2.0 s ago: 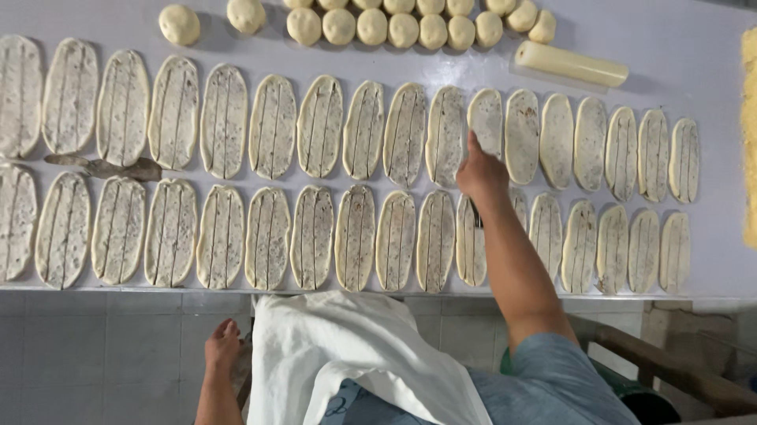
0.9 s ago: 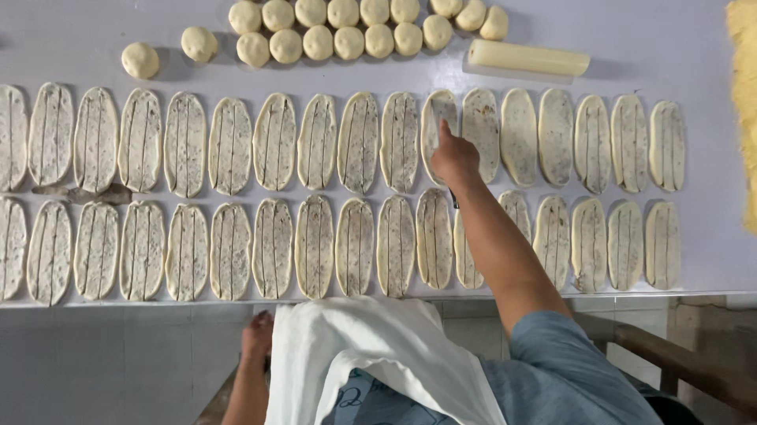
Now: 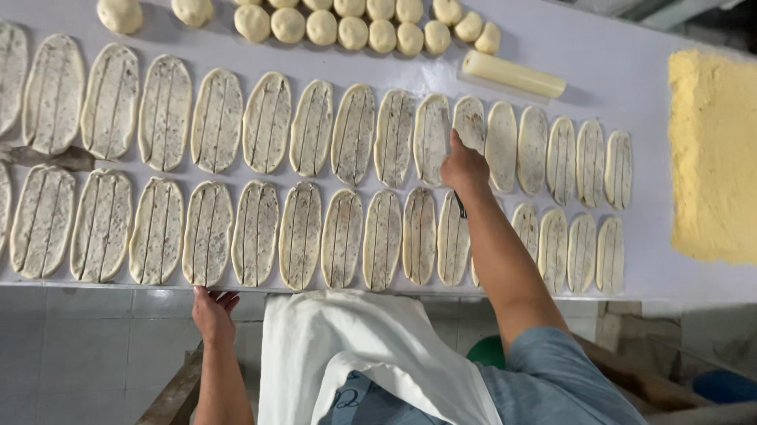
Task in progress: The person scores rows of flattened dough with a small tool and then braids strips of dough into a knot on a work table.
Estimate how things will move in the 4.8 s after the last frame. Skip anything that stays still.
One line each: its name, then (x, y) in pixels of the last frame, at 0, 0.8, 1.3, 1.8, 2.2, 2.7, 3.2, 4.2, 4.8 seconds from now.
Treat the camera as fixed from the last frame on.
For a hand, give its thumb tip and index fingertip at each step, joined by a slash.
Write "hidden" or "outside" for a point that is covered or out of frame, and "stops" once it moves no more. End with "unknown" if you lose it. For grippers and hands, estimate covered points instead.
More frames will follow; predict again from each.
black-handled knife: (455, 165) (476, 197) (474, 214) (488, 163) (479, 237) (506, 162) (509, 245) (532, 245) (511, 174)
left hand: (194, 285)/(211, 278) (192, 286)/(206, 277) (189, 287)/(205, 277) (189, 287)/(205, 280) (215, 290)/(234, 278) (250, 294)/(265, 291) (245, 293)/(262, 289) (243, 297)/(263, 288) (261, 288)/(274, 283)
right hand: (449, 160)/(454, 129) (470, 191)/(476, 160) (467, 210)/(474, 181) (483, 160)/(488, 131) (474, 229)/(481, 195) (501, 161)/(508, 133) (505, 235)/(512, 204) (529, 238)/(536, 208) (504, 177)/(513, 145)

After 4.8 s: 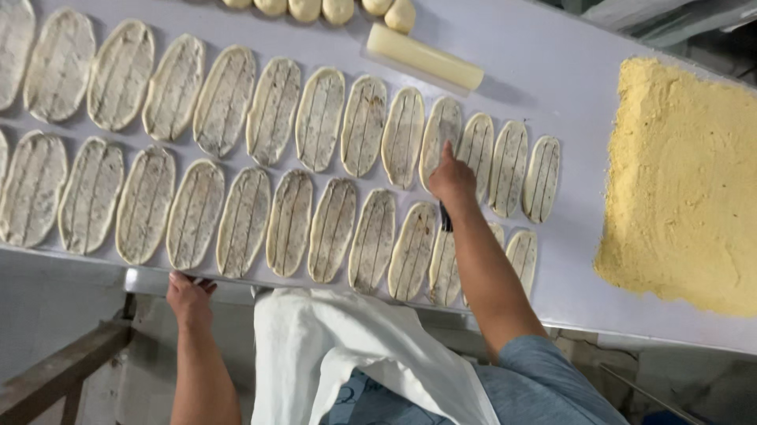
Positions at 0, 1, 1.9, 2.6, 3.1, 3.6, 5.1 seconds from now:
black-handled knife: (446, 172) (450, 163) (481, 195) (580, 214) (578, 197) (455, 203) hidden
left hand: (175, 272)/(194, 268) (167, 275)/(185, 277) (174, 302)/(164, 300) (435, 187)/(443, 178) (437, 188)/(435, 183) (332, 256)/(325, 260) outside
right hand: (439, 175)/(451, 143) (446, 163)/(451, 135) (481, 184)/(494, 157) (574, 222)/(594, 206) (570, 210)/(596, 200) (429, 211)/(448, 180) outside

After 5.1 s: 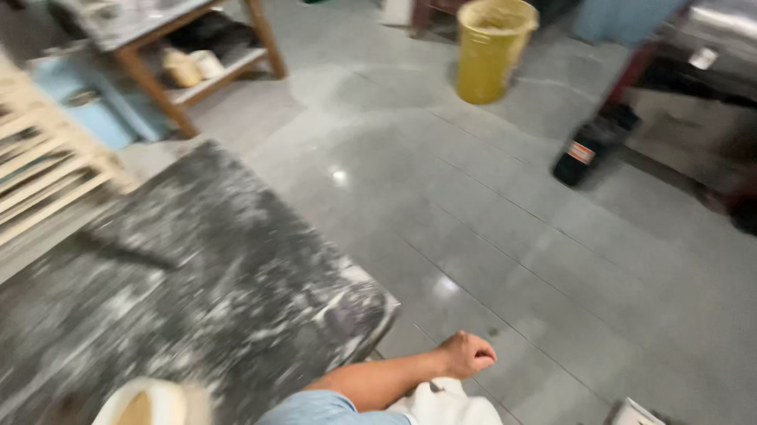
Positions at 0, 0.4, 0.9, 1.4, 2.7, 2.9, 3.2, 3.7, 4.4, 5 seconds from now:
scored dough piece: outside outside (682, 363) (716, 390) outside outside outside outside outside outside
left hand: (497, 364)/(499, 361) (563, 315)/(568, 311) (653, 347)/(658, 349) (712, 380)/(729, 374) (699, 381)/(696, 388) (703, 354)/(699, 361) (709, 344)/(709, 349) (734, 412)/outside outside outside
right hand: (672, 396)/(684, 390) (672, 382)/(676, 377) (712, 389)/(713, 388) outside/(727, 410) outside outside outside outside outside outside

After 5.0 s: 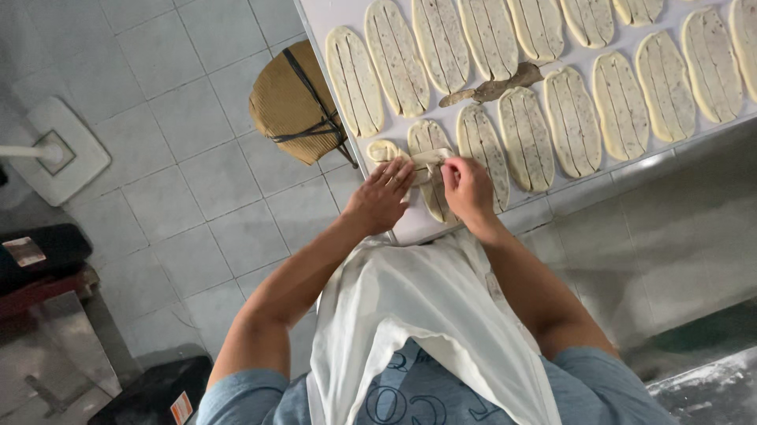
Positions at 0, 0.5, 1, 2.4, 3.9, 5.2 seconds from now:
scored dough piece: (402, 164) (407, 178) (407, 167) (359, 177) (364, 200) (366, 212)
left hand: (400, 201)/(409, 170) (400, 183)/(418, 161) (406, 194)/(421, 176) (379, 194)/(367, 190) (394, 240)/(384, 228) (351, 222)/(350, 214)
right hand: (440, 167)/(447, 164) (428, 193)/(422, 188) (427, 183)/(430, 179) (380, 186)/(379, 178) (339, 204)/(333, 179) (376, 217)/(388, 202)

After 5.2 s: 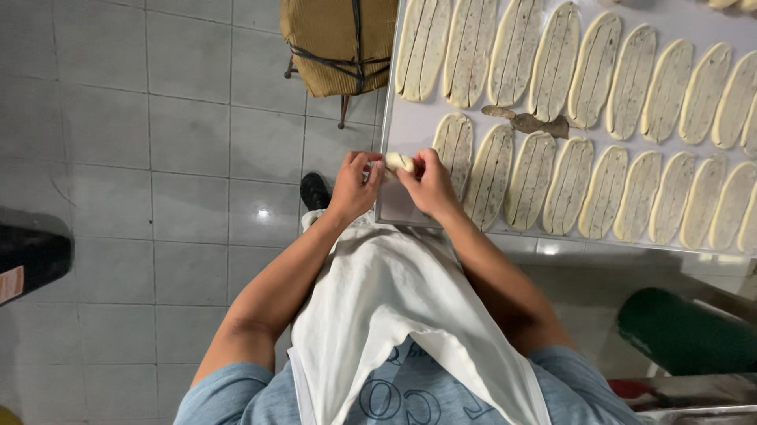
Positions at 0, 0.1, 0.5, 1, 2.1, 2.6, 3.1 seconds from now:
scored dough piece: (399, 163) (404, 185) (408, 190) (413, 195) stops
scored dough piece: (451, 156) (451, 156) (451, 156) (467, 140) (484, 125) (509, 131) (501, 143)
left hand: (380, 165)/(379, 157) (382, 167)/(381, 161) (412, 188)/(419, 183) (419, 136)/(415, 134) (442, 204)/(442, 201) (395, 115)/(399, 123) (448, 138)/(456, 130)
right hand: (402, 172)/(416, 164) (401, 188)/(414, 181) (433, 216)/(444, 199) (488, 125)/(486, 128) (510, 74)/(525, 73) (458, 187)/(461, 177) (499, 150)/(502, 146)

